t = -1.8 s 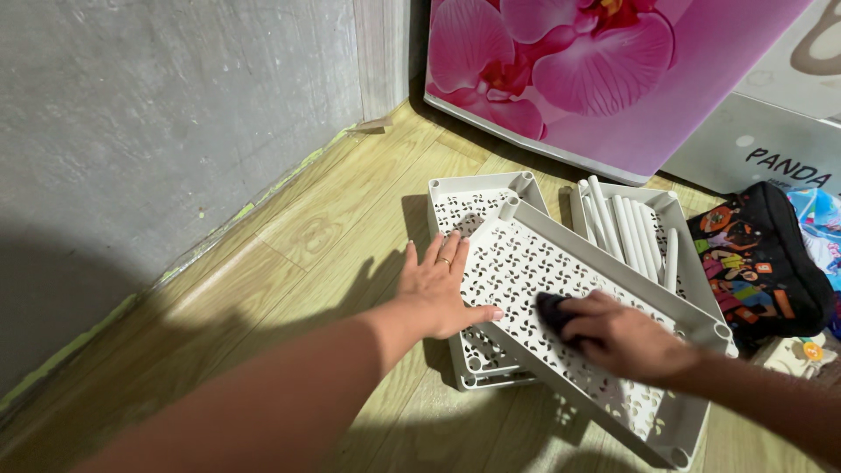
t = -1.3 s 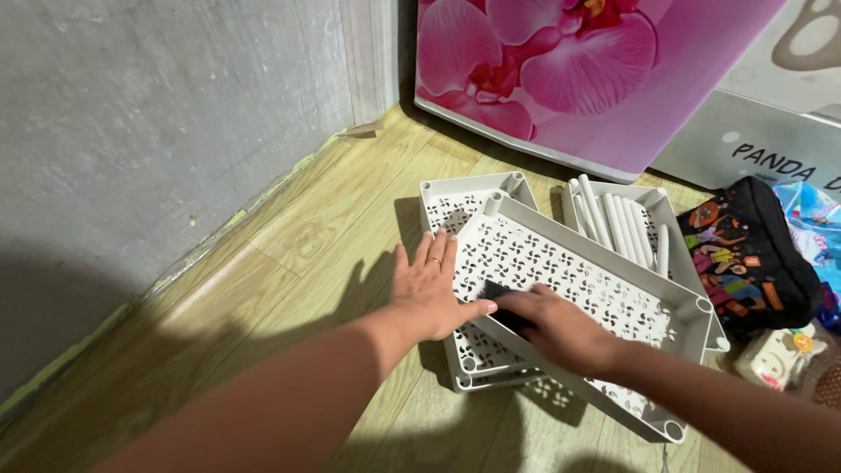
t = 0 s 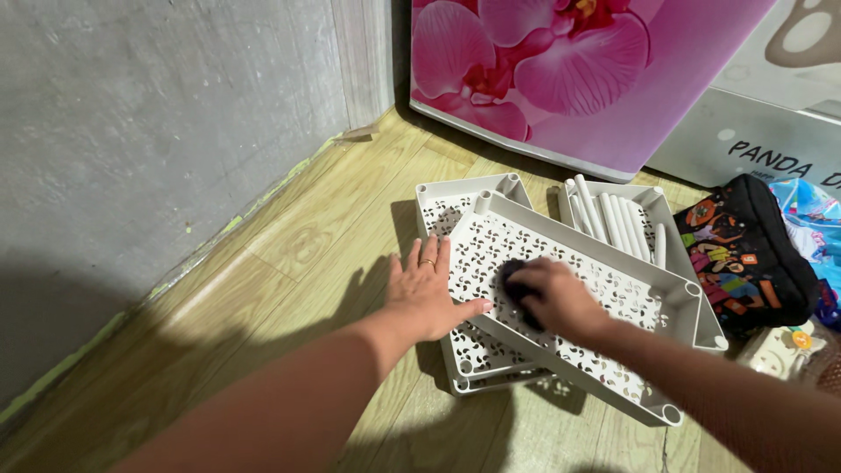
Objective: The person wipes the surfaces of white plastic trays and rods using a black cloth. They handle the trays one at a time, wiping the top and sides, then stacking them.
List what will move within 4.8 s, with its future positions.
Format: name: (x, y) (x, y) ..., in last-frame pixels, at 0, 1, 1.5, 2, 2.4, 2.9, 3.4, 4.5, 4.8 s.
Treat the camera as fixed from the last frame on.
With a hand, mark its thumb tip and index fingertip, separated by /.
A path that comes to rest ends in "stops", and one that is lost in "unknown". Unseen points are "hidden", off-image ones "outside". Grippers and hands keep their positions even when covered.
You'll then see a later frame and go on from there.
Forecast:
black cloth: (520, 290) (614, 370) (527, 285) (579, 355) (495, 312) (574, 359) (543, 265) (506, 265) (504, 218)
right hand: (527, 303)/(513, 279) (617, 382)/(593, 361) (534, 295)/(521, 273) (558, 347)/(529, 348) (482, 300)/(459, 289) (554, 352)/(531, 359) (551, 268)/(527, 256) (493, 246)/(474, 234) (511, 218)/(492, 194)

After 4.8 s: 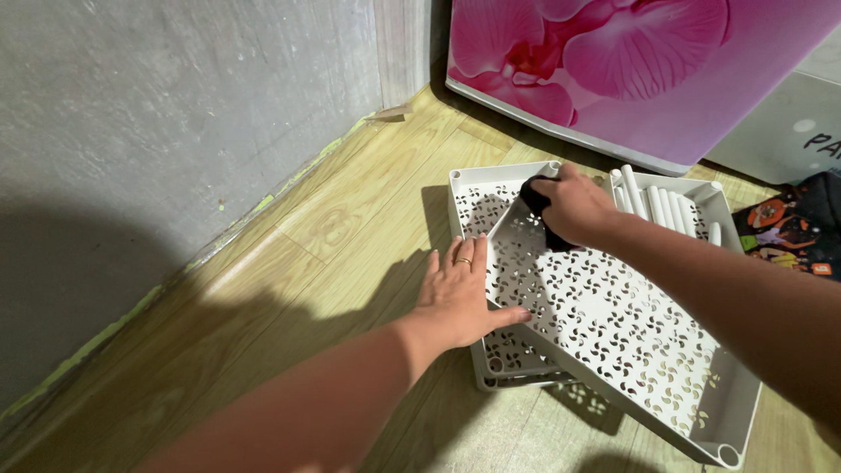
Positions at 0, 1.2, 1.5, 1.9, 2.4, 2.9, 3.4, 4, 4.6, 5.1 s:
white perforated plastic tray: (618, 322) (622, 321) (613, 322) (617, 325) (616, 317) (659, 239) (604, 298) (595, 313) (598, 313) (640, 321)
black cloth: (543, 210) (552, 226) (623, 266) (737, 287) (768, 279) outside outside (720, 236) (707, 235) (610, 252)
left hand: (529, 314)/(479, 232) (534, 312)/(478, 232) (531, 310)/(475, 231) (532, 314)/(498, 240) (497, 310)/(504, 316) (590, 207)/(597, 195) (538, 287)/(530, 220) (535, 297)/(543, 229) (531, 297)/(522, 234) (602, 295)/(584, 199)
right hand: (551, 211)/(531, 184) (549, 201)/(542, 183) (628, 245)/(621, 232) (760, 267)/(761, 241) (817, 263)/(808, 239) outside outside (767, 239)/(722, 188) (764, 229)/(703, 186) (644, 248)/(646, 179)

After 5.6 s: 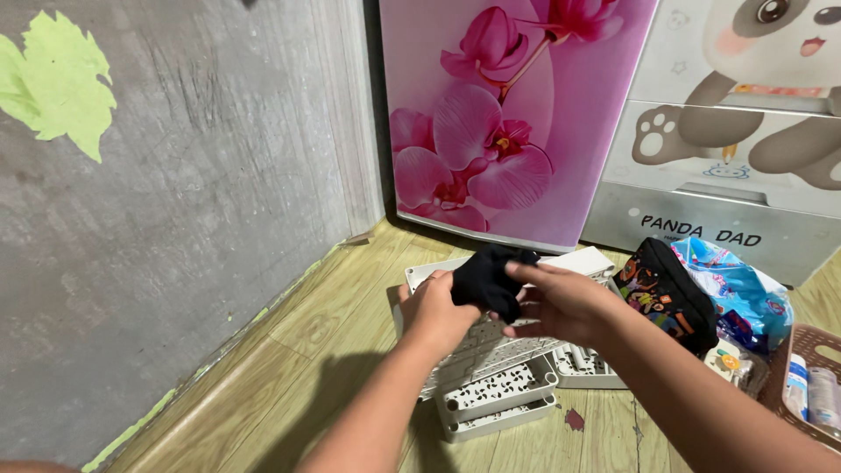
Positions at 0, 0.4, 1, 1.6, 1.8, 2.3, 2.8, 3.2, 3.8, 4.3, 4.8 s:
black cloth: (489, 280) (508, 272) (490, 265) (492, 304) (492, 301) (539, 280) (571, 258) (465, 284) (460, 292) (518, 267) (543, 256)
left hand: (480, 309)/(469, 281) (494, 310)/(453, 264) (505, 308)/(482, 292) (458, 302)/(463, 288) (458, 303)/(455, 286) (453, 327)/(444, 296) (450, 321)/(440, 290) (450, 329)/(440, 288) (453, 326)/(433, 276) (469, 349)/(418, 261) (458, 349)/(414, 264)
right hand: (517, 266)/(507, 276) (543, 255)/(539, 244) (484, 229)/(496, 229) (469, 271)/(463, 266) (475, 262)/(472, 257) (535, 255)/(545, 252) (573, 254)/(579, 232) (481, 317)/(464, 286) (463, 316)/(462, 288) (513, 285)/(516, 271) (538, 271)/(541, 238)

